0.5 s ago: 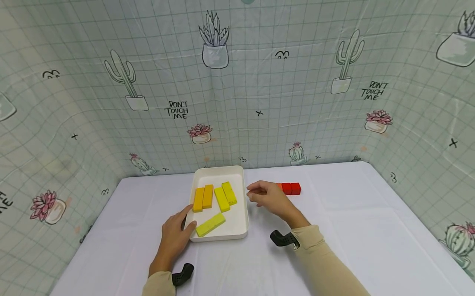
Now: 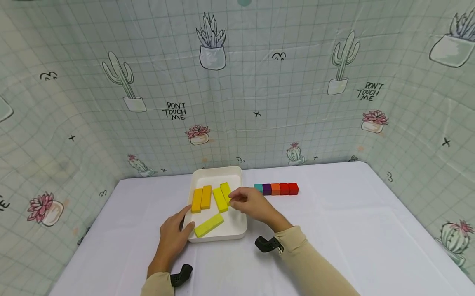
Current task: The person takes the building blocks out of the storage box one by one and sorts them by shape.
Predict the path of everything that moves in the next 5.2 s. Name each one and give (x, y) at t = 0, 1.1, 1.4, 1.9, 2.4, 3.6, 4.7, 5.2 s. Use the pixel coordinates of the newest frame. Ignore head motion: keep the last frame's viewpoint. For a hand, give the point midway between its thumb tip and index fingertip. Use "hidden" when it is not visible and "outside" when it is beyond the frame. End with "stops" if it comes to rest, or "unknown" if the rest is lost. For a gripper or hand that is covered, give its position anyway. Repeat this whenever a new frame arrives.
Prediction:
pale yellow long block: (209, 225) (209, 225) (209, 225) (209, 225) (209, 225) (209, 226) (212, 222) (216, 209)
right hand: (232, 200) (217, 209) (215, 211) (213, 214) (215, 217) (220, 220) (223, 213) (227, 203)

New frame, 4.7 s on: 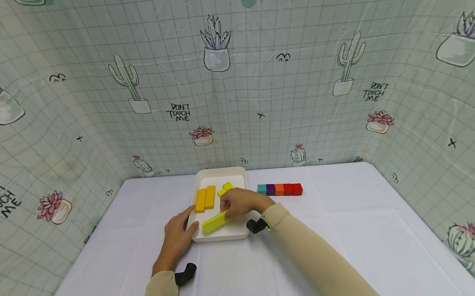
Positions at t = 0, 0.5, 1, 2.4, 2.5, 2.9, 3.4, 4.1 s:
pale yellow long block: (216, 222) (220, 209) (231, 204) (255, 201) (256, 202) (262, 202) (264, 206) (267, 213)
right hand: (227, 214) (230, 203) (239, 196) (259, 188) (260, 188) (265, 188) (267, 192) (267, 198)

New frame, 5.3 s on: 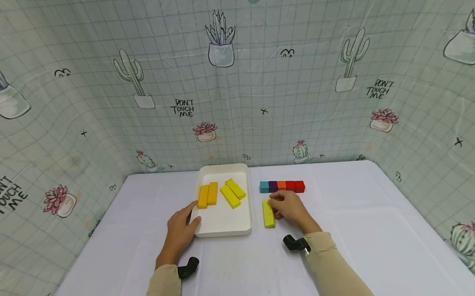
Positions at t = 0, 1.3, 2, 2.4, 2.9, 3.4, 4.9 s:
bright yellow long block: (235, 189) (235, 189) (235, 189) (235, 189) (235, 189) (235, 189) (230, 198)
right hand: (270, 199) (268, 186) (246, 180) (238, 179) (231, 179) (230, 181) (229, 192)

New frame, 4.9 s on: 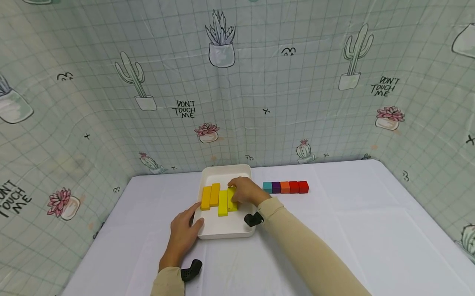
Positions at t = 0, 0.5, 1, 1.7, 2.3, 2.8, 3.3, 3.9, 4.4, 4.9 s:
bright yellow long block: (232, 199) (232, 199) (232, 196) (232, 194) (231, 190) (235, 189) (241, 193) (248, 196) (253, 198) (262, 200)
right hand: (232, 193) (231, 191) (232, 189) (231, 187) (232, 182) (238, 180) (244, 184) (252, 186) (257, 188) (266, 189)

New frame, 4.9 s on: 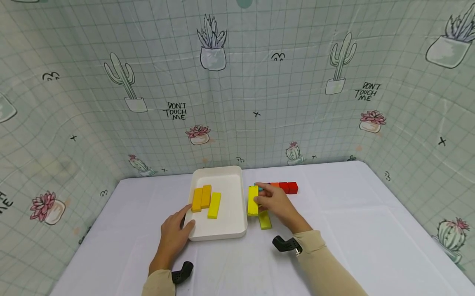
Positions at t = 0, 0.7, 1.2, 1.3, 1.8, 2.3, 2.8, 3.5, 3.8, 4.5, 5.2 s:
bright yellow long block: (253, 201) (261, 203) (267, 208) stops
right hand: (256, 190) (265, 192) (272, 196) (272, 197) (275, 199) stops

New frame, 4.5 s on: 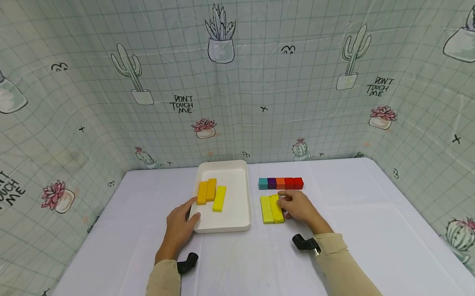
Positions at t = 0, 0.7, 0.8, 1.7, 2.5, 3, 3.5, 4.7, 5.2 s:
right hand: (279, 197) (280, 197) (280, 197) (272, 190) (239, 183) (228, 183) (224, 184) (224, 192) (224, 193)

